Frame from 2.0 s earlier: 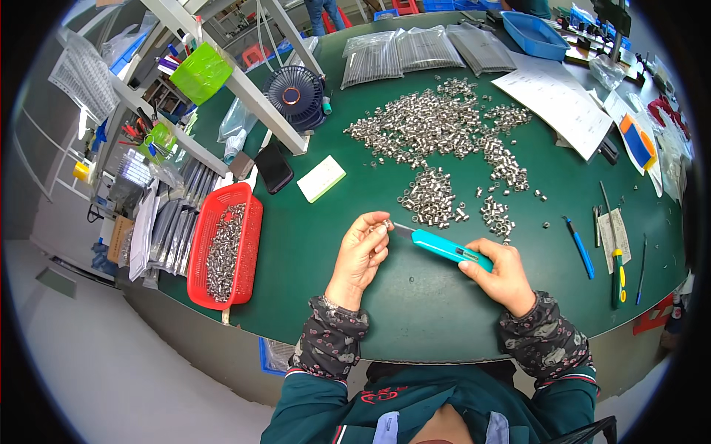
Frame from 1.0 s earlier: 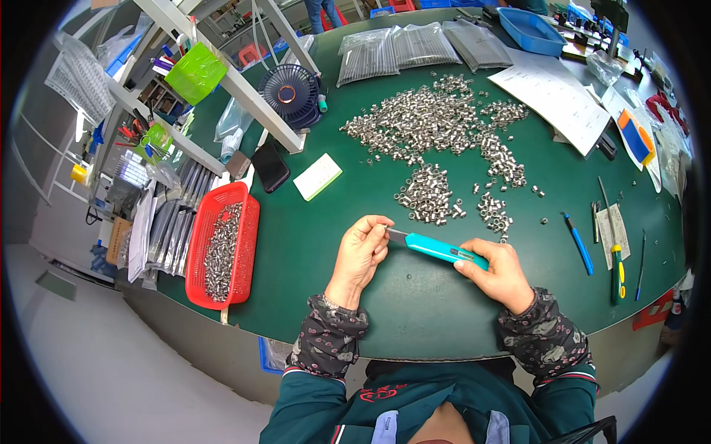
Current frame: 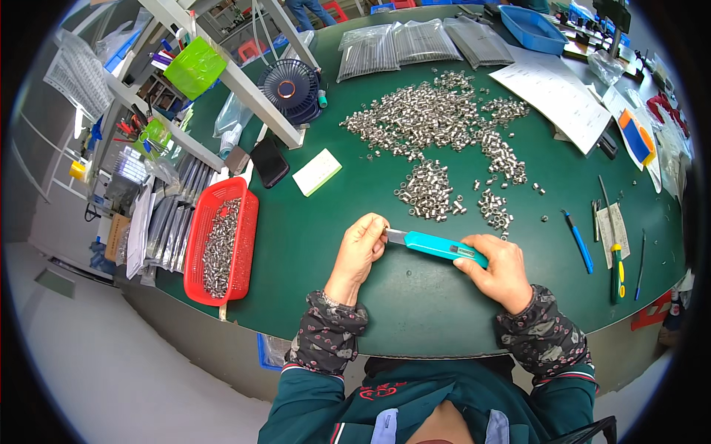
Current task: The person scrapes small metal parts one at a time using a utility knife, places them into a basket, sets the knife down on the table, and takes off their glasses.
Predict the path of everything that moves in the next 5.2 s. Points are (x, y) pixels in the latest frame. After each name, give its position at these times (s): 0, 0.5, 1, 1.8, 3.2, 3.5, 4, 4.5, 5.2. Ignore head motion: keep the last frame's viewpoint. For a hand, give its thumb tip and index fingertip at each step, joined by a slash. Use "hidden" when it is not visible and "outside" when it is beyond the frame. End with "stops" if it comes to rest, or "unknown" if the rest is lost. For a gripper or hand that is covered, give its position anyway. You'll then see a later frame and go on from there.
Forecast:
small metal sleeve: (386, 231) (380, 239) (380, 246) (382, 224) (381, 226) (368, 219) (378, 219) (383, 227) (381, 220)
left hand: (377, 215)/(388, 230) (378, 219)/(380, 243) (385, 231)/(384, 247) (375, 224)/(378, 220) (372, 221)/(382, 222) (359, 213)/(369, 214) (370, 219)/(379, 212) (378, 224)/(382, 224) (375, 221)/(378, 213)
right hand: (458, 263)/(465, 247) (457, 266)/(462, 250) (463, 265)/(468, 246) (462, 263)/(467, 247) (470, 253)/(479, 233) (463, 266)/(467, 244) stops

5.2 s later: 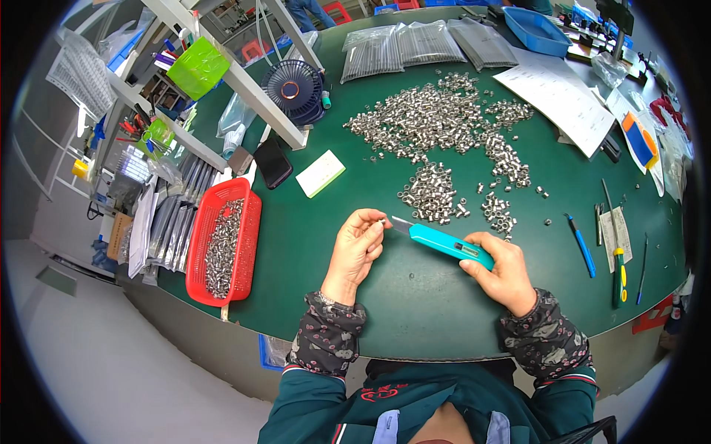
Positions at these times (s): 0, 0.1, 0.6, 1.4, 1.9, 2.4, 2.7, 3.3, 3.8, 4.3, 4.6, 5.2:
teal utility knife: (446, 243) (445, 244) (454, 229) (460, 224) (446, 244) (442, 248) (448, 240) (446, 244) (447, 244) (446, 245) (445, 245) (467, 220)
small metal sleeve: hidden hidden hidden (391, 196) (386, 221) (387, 226) (385, 222) (388, 221) (388, 223) (388, 224) (387, 224) (383, 228)
left hand: (379, 224)/(382, 215) (380, 226)/(381, 215) (379, 222)/(384, 217) (388, 198)/(388, 197) (377, 219)/(385, 214) (378, 219)/(386, 224) (378, 218)/(387, 219) (381, 222)/(386, 216) (381, 223)/(387, 215) (378, 220)/(390, 213) (379, 220)/(393, 211) (379, 219)/(394, 220)
right hand: (464, 266)/(468, 244) (463, 266)/(467, 245) (472, 255)/(477, 233) (475, 249)/(482, 229) (462, 266)/(466, 244) (460, 269)/(463, 247) (464, 263)/(468, 243) (463, 265)/(467, 245) (463, 266)/(467, 245) (463, 266)/(467, 246) (462, 268)/(466, 245) (479, 247)/(487, 226)

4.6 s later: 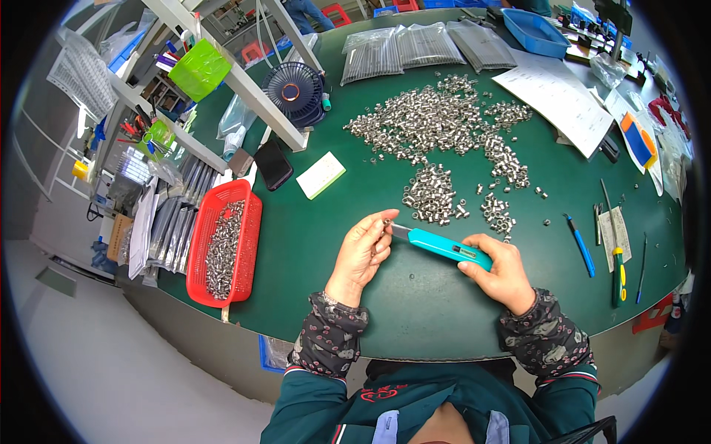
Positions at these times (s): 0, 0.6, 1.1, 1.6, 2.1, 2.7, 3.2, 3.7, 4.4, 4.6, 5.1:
teal utility knife: (446, 246) (467, 221) (465, 220) (448, 240) (443, 248) (443, 248) (443, 247) (442, 250) stops
small metal sleeve: hidden hidden (410, 215) (384, 225) (389, 224) (389, 227) (388, 229) (388, 231) (383, 241) (382, 243) (389, 252)
left hand: (380, 221)/(393, 213) (380, 220)/(394, 222) (411, 222)/(404, 215) (378, 223)/(380, 218) (382, 222)/(390, 217) (381, 222)/(390, 222) (380, 220)/(388, 225) (379, 220)/(388, 229) (382, 223)/(382, 242) (383, 227)/(381, 246) (393, 240)/(381, 253)
right hand: (462, 268)/(466, 246) (479, 248)/(486, 227) (479, 246)/(488, 225) (465, 263)/(471, 242) stops

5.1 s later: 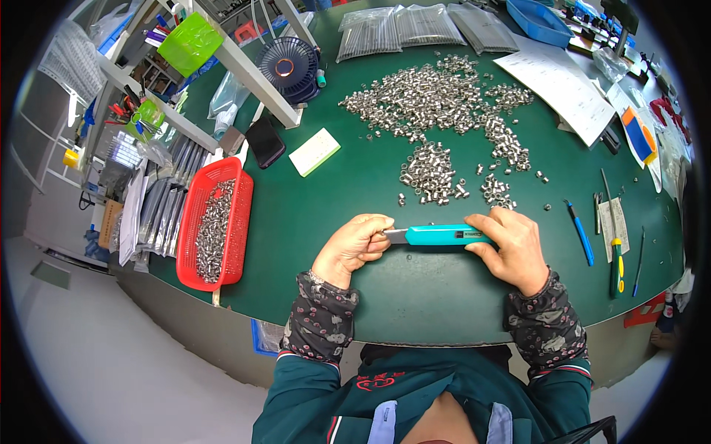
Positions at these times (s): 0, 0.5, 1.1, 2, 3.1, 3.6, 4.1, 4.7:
small metal sleeve: (384, 232) (380, 214) (382, 207) (366, 195) (381, 204) stops
left hand: (389, 220)/(376, 233) (380, 205)/(380, 219) (375, 207)/(379, 200) (358, 192)/(368, 193) (371, 198)/(382, 202) (370, 195)/(382, 195) stops
right hand: (473, 248)/(474, 224) (477, 242)/(478, 217) (460, 249)/(462, 232) (463, 253)/(465, 230) (454, 251)/(457, 236) (462, 245)/(468, 225) (459, 249)/(463, 231) (458, 249)/(463, 233)

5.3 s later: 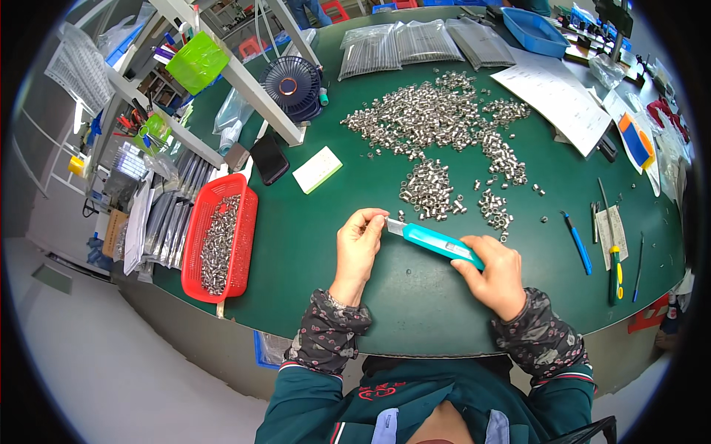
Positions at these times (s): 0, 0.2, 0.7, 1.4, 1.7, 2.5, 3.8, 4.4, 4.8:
teal utility knife: (438, 243) (446, 235) (440, 242) (436, 243) (436, 244) (441, 245) (452, 222) stops
left hand: (379, 217)/(385, 214) (373, 213)/(380, 212) (376, 216)/(380, 211) (380, 218)/(380, 210) (378, 219)/(378, 210) (381, 222)/(379, 215) (376, 215)/(379, 214) (377, 217)/(376, 213) (396, 217)/(388, 217)
right hand: (457, 264)/(465, 246) (463, 256)/(472, 238) (456, 262)/(459, 251) (455, 265)/(463, 249) (454, 266)/(460, 248) (458, 266)/(458, 256) (469, 251)/(479, 233) stops

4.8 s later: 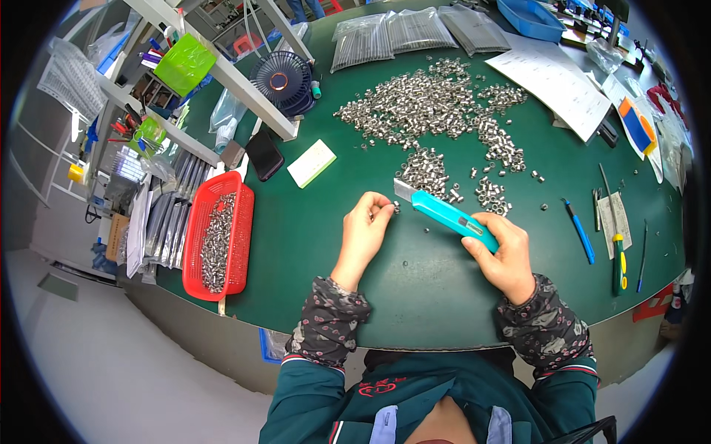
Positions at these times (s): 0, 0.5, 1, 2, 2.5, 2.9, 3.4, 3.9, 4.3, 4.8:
teal utility knife: (449, 216) (448, 218) (437, 233) (441, 228) (437, 233) (448, 217) (449, 215) (444, 222) (440, 232) (448, 217)
small metal sleeve: (396, 204) (382, 205) (376, 207) (378, 205) (378, 209) (374, 208) hidden hidden hidden hidden
small metal sleeve: (397, 210) (397, 210) (397, 210) (397, 210) (397, 210) (397, 210) (396, 199) (373, 207) stops
left hand: (392, 208)/(385, 208) (381, 206)/(379, 207) (369, 205)/(375, 201) (371, 206)/(376, 200) (369, 205)/(381, 201) (366, 204)/(381, 204) (394, 201)/(390, 200) (369, 205)/(371, 202) (371, 206)/(376, 201) (371, 202)/(381, 198)
right hand: (466, 240)/(474, 223) (465, 242)/(473, 225) (456, 253)/(460, 235) (458, 250)/(463, 232) (456, 254)/(460, 236) (464, 243)/(470, 228) (464, 240)/(471, 225) (460, 246)/(467, 230) (456, 252)/(462, 236) (463, 242)/(470, 224)

